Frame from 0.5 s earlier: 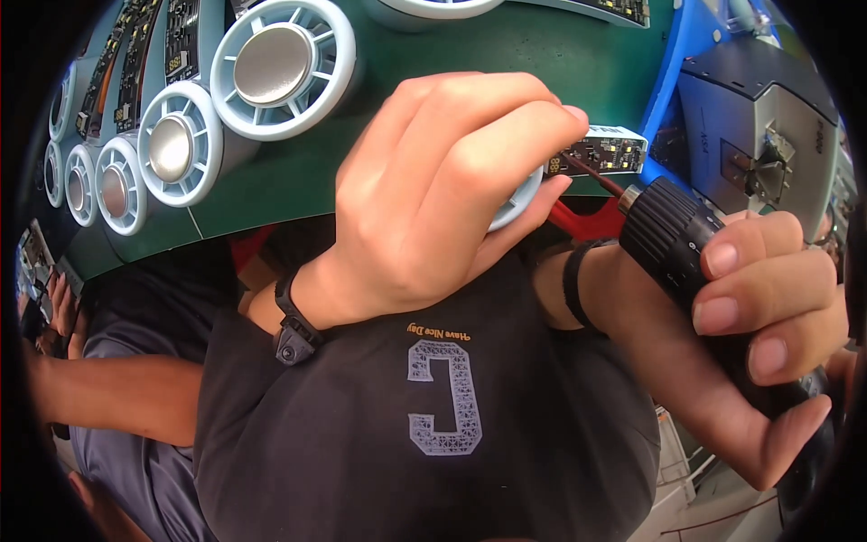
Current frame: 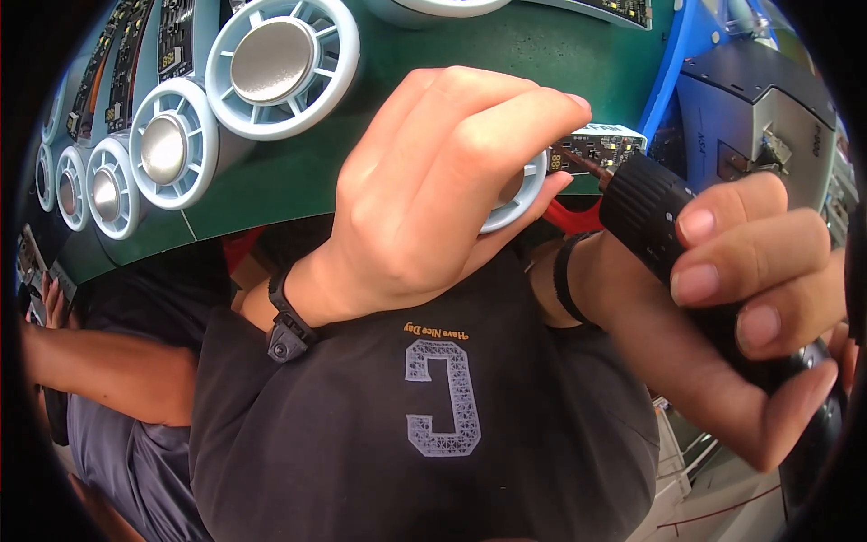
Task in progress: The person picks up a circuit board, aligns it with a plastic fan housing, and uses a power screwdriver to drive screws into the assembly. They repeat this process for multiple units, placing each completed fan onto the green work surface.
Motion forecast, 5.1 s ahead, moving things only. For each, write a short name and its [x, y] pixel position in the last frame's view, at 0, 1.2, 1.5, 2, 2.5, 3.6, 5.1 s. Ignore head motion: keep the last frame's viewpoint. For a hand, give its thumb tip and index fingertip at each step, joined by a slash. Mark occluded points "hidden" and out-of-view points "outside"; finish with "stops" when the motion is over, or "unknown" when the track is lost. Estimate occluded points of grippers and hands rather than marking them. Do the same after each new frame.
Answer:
light blue handheld fan with circuit board: [539, 168] [547, 167] [552, 168] [530, 149] [527, 131] [533, 158] [551, 171]
black power screwdriver: [711, 278] [769, 338] [742, 360] [699, 320] [707, 352] [822, 304] [710, 412]
left hand: [523, 162]/[558, 96] [546, 166]/[566, 104] [543, 175]/[555, 91] [538, 209]/[515, 162] [524, 193]/[514, 147] [518, 173]/[561, 112] [530, 170]/[575, 132]

